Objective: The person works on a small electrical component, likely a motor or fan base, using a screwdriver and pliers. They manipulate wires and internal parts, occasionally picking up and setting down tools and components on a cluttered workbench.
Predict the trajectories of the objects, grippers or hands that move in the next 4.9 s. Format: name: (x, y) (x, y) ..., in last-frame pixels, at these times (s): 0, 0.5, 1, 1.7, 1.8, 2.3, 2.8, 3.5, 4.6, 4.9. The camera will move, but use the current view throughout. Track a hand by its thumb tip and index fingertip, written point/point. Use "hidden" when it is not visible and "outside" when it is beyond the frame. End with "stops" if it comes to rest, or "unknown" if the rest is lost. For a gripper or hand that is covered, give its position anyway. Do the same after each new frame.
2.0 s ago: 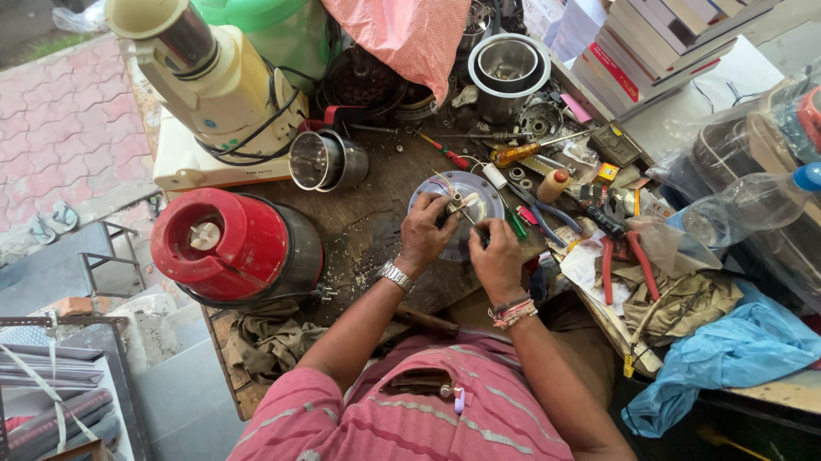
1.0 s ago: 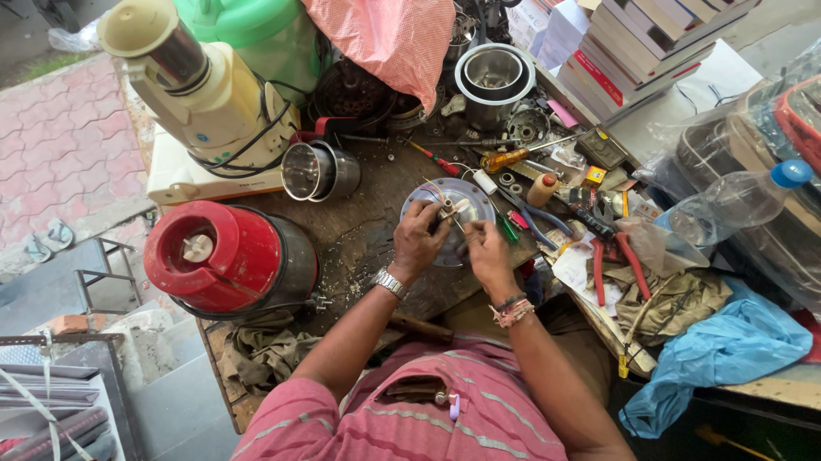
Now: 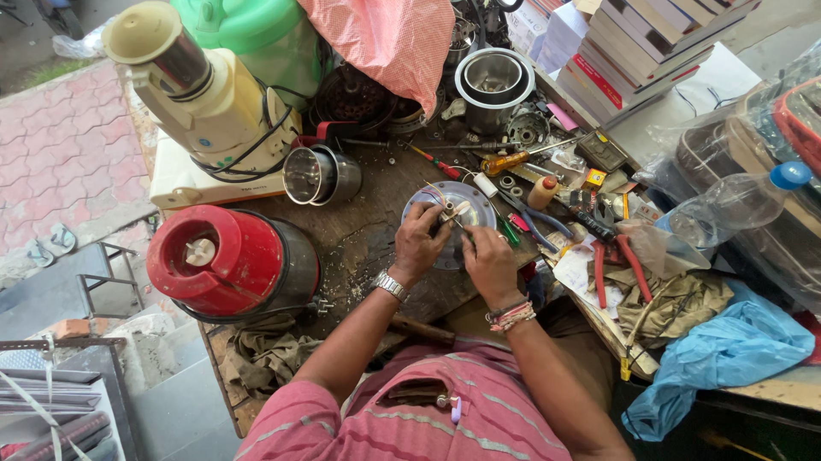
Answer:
small green-handled screwdriver: (464, 233) (459, 225) (457, 220) (462, 255) (460, 268) (455, 279) (460, 285) (482, 301) (505, 279) (500, 280)
white cylindrical capacitor with leads: (485, 184) (485, 184) (485, 184) (485, 184) (485, 184) (485, 184) (485, 184) (485, 184) (482, 258) (473, 263)
left hand: (450, 223)/(443, 208) (448, 224)/(443, 207) (447, 222)/(442, 207) (428, 217)/(443, 195) (427, 223)/(453, 199) (466, 186)/(448, 185) (449, 154)/(427, 158) (457, 153)/(455, 155) (455, 250)/(451, 245) (460, 278)/(464, 244)
right hand: (464, 237)/(471, 229) (463, 237)/(463, 227) (460, 239)/(461, 223) (461, 258)/(459, 256) (461, 273)/(459, 272) (458, 286)/(457, 288) (454, 291)/(454, 288) (477, 306)/(475, 301) (480, 273)/(483, 255) (474, 277)/(474, 258)

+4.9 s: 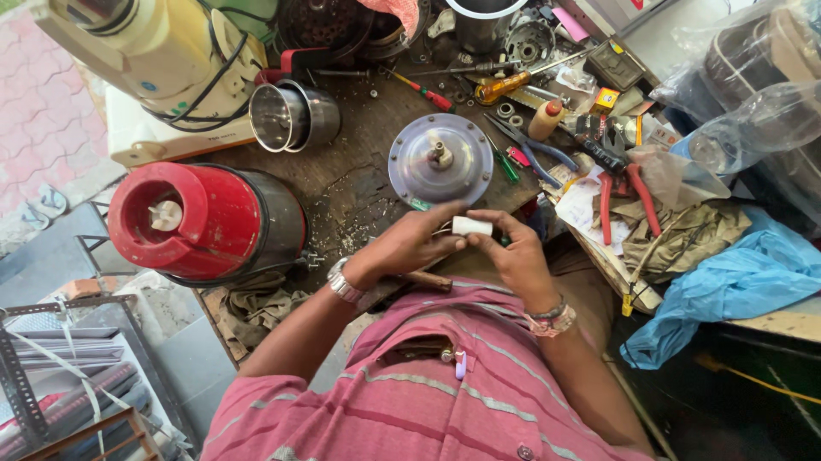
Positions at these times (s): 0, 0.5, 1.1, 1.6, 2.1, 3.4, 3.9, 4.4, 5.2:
small green-handled screwdriver: (504, 238) (529, 232) (517, 201) (505, 197) (499, 195) (464, 170) (458, 166) (457, 168) (490, 191)
white cylindrical capacitor with leads: (472, 227) (497, 220) (482, 194) (463, 187) (420, 173) (395, 165) (414, 154) (424, 142) (415, 153)
left hand: (460, 241)/(463, 203) (426, 228)/(428, 224) (449, 209)/(448, 167) (454, 202)/(451, 175) (418, 190)/(409, 172) (401, 177)/(392, 169) (411, 161)/(408, 157) (426, 157)/(420, 155) (408, 197)/(421, 190)
right hand: (476, 236)/(476, 215) (500, 229)/(503, 208) (480, 208)/(489, 186) (472, 201)/(475, 175) (467, 198)/(472, 173) (441, 174)/(457, 148) (442, 166)/(445, 141) (444, 168)/(444, 145) (469, 184)/(474, 175)

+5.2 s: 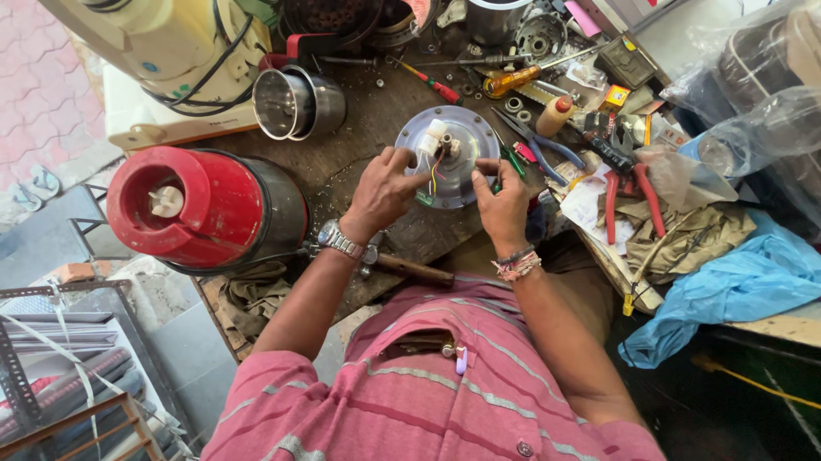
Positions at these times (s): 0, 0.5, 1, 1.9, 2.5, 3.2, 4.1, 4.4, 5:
small green-handled screwdriver: (496, 182) (485, 178) (480, 176) (475, 183) (462, 175) (468, 169) (473, 185) (456, 184) (456, 185)
left hand: (413, 185)/(427, 179) (424, 158)/(428, 153) (453, 164)/(453, 154) (452, 169)/(454, 155) (448, 167)/(450, 153) (449, 169)/(455, 159) stops
right hand: (476, 173)/(481, 165) (465, 171)/(472, 155) (466, 171)/(468, 161) (464, 162)/(466, 172) (464, 169)/(462, 154) (469, 170)/(472, 154) (464, 162)/(462, 166) (465, 177)/(465, 163) (466, 175)/(463, 162)

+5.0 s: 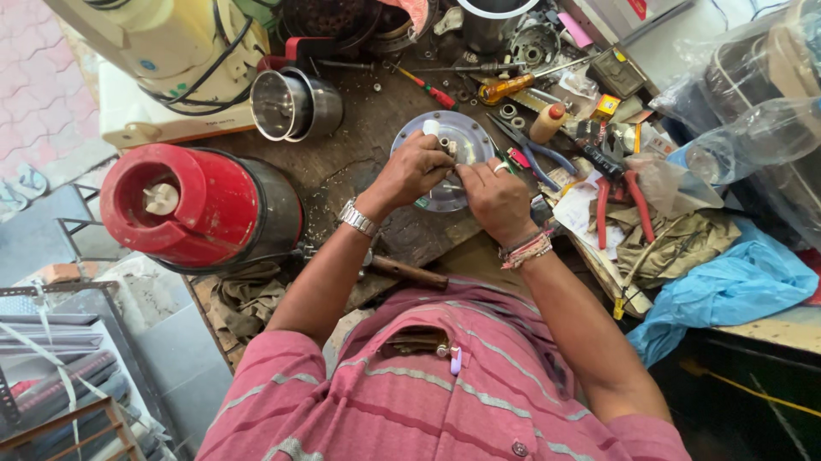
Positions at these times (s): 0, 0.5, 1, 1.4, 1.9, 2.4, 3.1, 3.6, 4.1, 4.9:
small green-handled screwdriver: (455, 188) (457, 186) (460, 179) (461, 181) (477, 173) (483, 175) (484, 177) (471, 180) (464, 171) (478, 186)
left hand: (446, 174)/(450, 164) (447, 173)/(450, 164) (447, 172)/(450, 163) (442, 186)/(448, 169) (444, 180)/(439, 173) (437, 170)/(428, 170) (439, 167)/(431, 166) (444, 164)/(438, 160) (445, 164)/(438, 162) (423, 157)/(417, 144)
right hand: (465, 178)/(463, 166) (471, 176)/(466, 161) (463, 177)/(464, 161) (459, 182)/(462, 174) (456, 174)/(456, 178) (460, 176)/(459, 181) (461, 180)/(461, 173) (470, 188)/(472, 173) (467, 184)/(467, 168) (476, 190)/(479, 178)

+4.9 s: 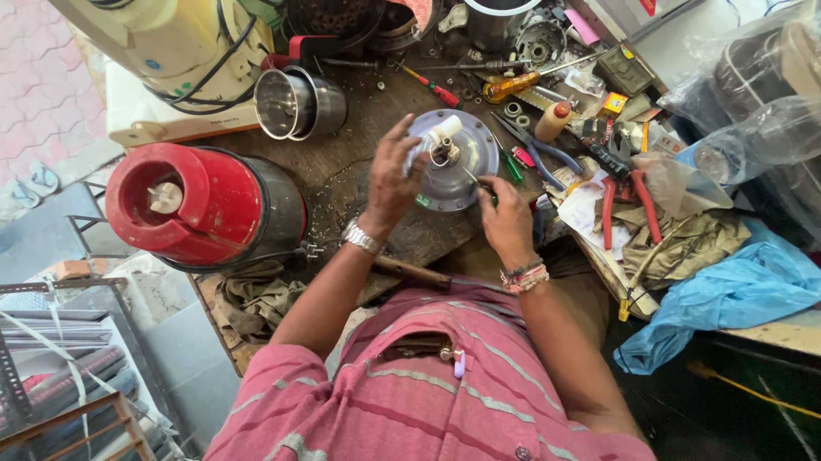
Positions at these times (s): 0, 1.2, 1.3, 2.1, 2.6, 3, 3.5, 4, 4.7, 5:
small green-handled screwdriver: (482, 186) (473, 188) (474, 190) (476, 197) (461, 178) (467, 179) (483, 176) (463, 173) (477, 170) (468, 171)
left hand: (427, 156)/(421, 143) (428, 166)/(431, 155) (426, 162)/(428, 150) (404, 183)/(418, 173) (441, 160)/(442, 149) (451, 164)/(455, 152) (459, 167)/(462, 155) (456, 169)/(457, 159) (452, 171)/(453, 159) (450, 173)/(453, 162)
right hand: (480, 190)/(483, 178) (460, 185)/(466, 181) (461, 188)/(467, 184) (461, 187)/(470, 172) (454, 189)/(457, 170) (471, 181)/(467, 169) (475, 173)/(478, 161) (467, 178)/(474, 160) (463, 173)/(463, 164) (464, 174)/(469, 168)

